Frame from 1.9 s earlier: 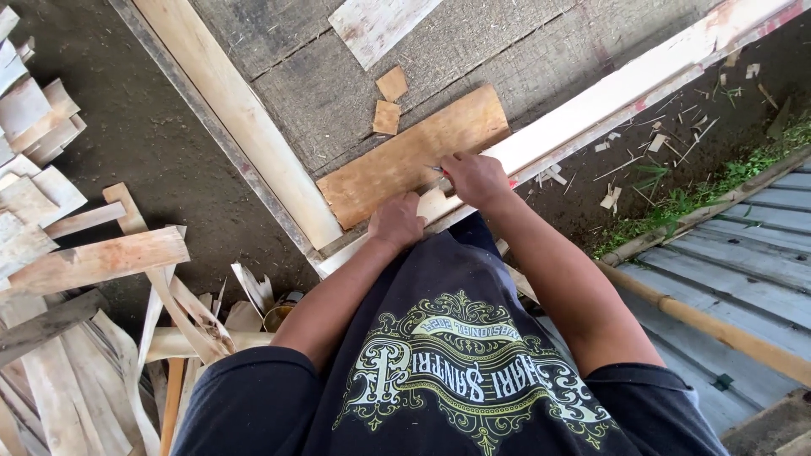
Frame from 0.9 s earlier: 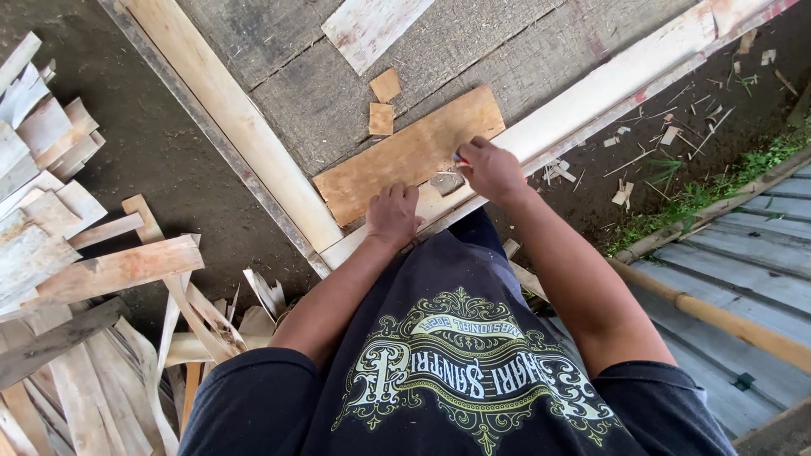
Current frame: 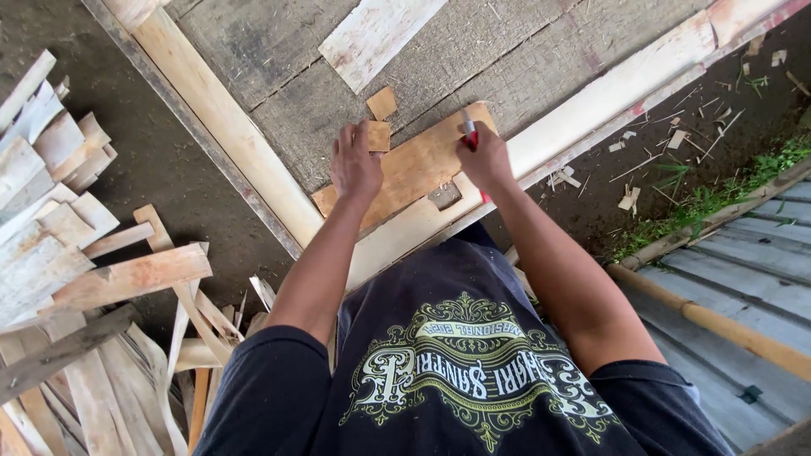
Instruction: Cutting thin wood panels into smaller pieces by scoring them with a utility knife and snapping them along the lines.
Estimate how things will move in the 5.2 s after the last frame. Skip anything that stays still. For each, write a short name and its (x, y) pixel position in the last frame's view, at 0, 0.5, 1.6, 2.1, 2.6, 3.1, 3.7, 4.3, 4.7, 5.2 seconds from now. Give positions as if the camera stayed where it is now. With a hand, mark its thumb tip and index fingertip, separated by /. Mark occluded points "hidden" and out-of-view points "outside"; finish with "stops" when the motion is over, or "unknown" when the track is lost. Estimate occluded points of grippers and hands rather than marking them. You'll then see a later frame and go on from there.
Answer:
red utility knife: (475, 149) (466, 149) (457, 178) (458, 176) (471, 176) (465, 181) (472, 173) (465, 174) (462, 172) (466, 167)
small square veneer patch: (376, 136) (409, 141) (444, 196) stops
left hand: (378, 153)/(366, 125) (409, 148)/(400, 133) (431, 202)/(436, 193) (433, 192)/(433, 190) (446, 209)/(435, 193) (450, 212)/(442, 191) (448, 208)/(444, 186) (442, 200)/(444, 189) (438, 192)/(441, 189) (430, 206)/(430, 195)
right hand: (454, 148)/(456, 134) (445, 131)/(445, 135) (448, 186)/(454, 179) (450, 191)/(455, 182) (464, 194)/(463, 185) (462, 193)/(464, 186) (458, 191)/(463, 180) (458, 189)/(464, 181) (456, 187)/(463, 180) (454, 180)/(469, 175)

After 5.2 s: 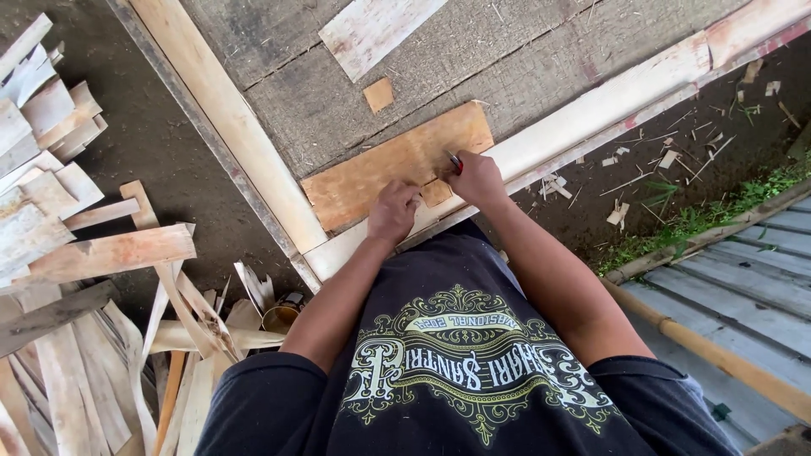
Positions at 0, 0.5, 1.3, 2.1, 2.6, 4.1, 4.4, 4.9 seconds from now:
red utility knife: (457, 165) (503, 149) (503, 118) (509, 119) (511, 126) (604, 51) outside outside
left hand: (419, 201)/(420, 190) (408, 193)/(398, 175) (416, 175)/(370, 154) (419, 182)/(380, 152) (420, 182)/(380, 152) (478, 88)/(462, 72) outside outside
right hand: (445, 177)/(460, 173) (477, 142)/(495, 135) (475, 126)/(485, 118) (485, 126)/(494, 117) (484, 126)/(492, 119) (594, 13)/(596, 22) outside outside

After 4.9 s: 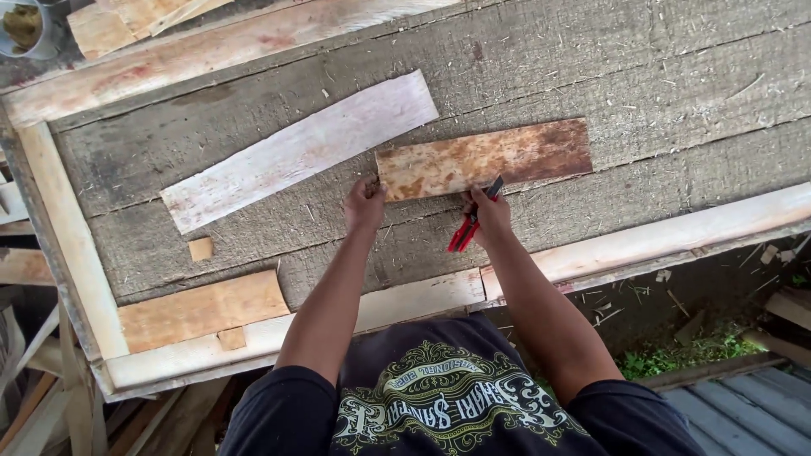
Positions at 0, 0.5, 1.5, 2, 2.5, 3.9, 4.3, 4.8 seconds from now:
red utility knife: (474, 218) (454, 231) (440, 254) (457, 247) (459, 248) (491, 243) (490, 253) (506, 258)
mottled brown veneer strip: (484, 158) (453, 173) (424, 206) (420, 207) (421, 206) (397, 240) (391, 243) (391, 244)
left hand: (385, 189)/(379, 181) (344, 206)/(349, 204) (309, 230)/(316, 228) (376, 245)/(371, 216) (378, 247)/(384, 218) (363, 287)/(352, 241) (350, 281)/(338, 238) (376, 282)/(361, 245)
right hand: (471, 186)/(473, 192) (445, 203)/(453, 203) (436, 223)/(440, 216) (467, 230)/(479, 228) (459, 224)/(465, 219) (469, 226)/(492, 215) (471, 236)/(491, 227) (493, 235)/(492, 227)

